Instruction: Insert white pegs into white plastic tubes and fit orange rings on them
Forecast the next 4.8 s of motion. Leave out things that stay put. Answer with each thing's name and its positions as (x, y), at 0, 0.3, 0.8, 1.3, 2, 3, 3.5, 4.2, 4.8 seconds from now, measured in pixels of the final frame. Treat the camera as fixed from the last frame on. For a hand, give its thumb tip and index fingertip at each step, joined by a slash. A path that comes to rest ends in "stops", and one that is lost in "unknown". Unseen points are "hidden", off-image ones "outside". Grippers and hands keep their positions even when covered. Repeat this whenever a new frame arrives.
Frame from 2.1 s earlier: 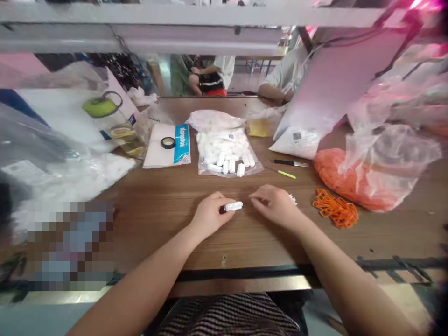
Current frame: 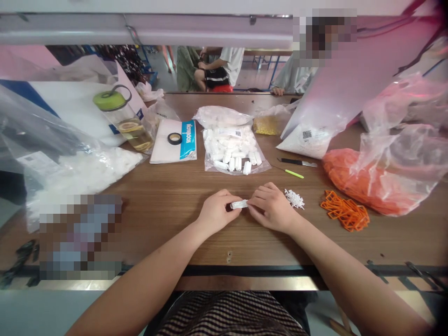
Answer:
right hand: (250, 206)/(249, 208) (252, 207)/(247, 208) (251, 207)/(247, 207) (247, 205)/(243, 207) (249, 208)/(242, 204) (245, 207)/(246, 208) (243, 207)/(247, 214) (246, 207)/(246, 209) (292, 172)/(290, 173)

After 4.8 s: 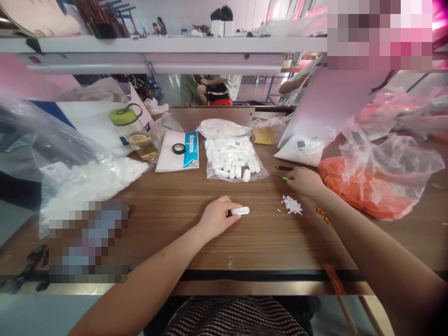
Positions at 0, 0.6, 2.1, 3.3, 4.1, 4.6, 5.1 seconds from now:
green-handled tweezers: (287, 179) (300, 168) (263, 199) (262, 201) (264, 203) stops
left hand: (238, 216)/(242, 207) (238, 216)/(242, 207) (239, 216)/(237, 212) stops
right hand: (289, 180)/(287, 180) (292, 170)/(293, 169) (247, 192)/(250, 207) (246, 193)/(248, 209) (248, 194)/(249, 210) stops

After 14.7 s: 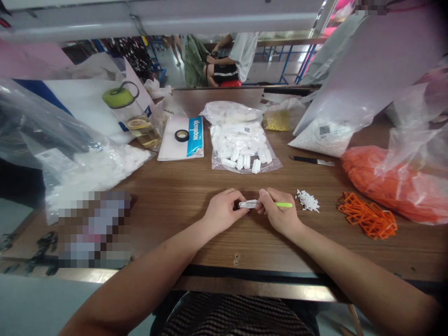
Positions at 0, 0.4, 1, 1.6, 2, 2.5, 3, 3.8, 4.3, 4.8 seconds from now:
green-handled tweezers: (279, 204) (279, 205) (283, 202) (282, 202) (275, 203) (280, 201) (285, 199) (277, 200) (286, 199) (286, 199)

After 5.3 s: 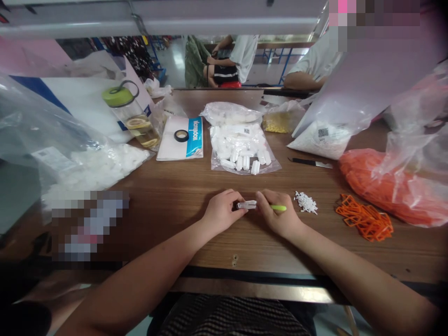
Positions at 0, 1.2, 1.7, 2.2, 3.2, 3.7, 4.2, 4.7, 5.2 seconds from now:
green-handled tweezers: (275, 207) (285, 199) (285, 200) (278, 201) (283, 199) (287, 198) (280, 199) (286, 200) (285, 199)
right hand: (256, 196)/(262, 212) (266, 187)/(264, 204) (266, 186)/(264, 203) (261, 190)/(263, 207) (264, 188)/(264, 205) stops

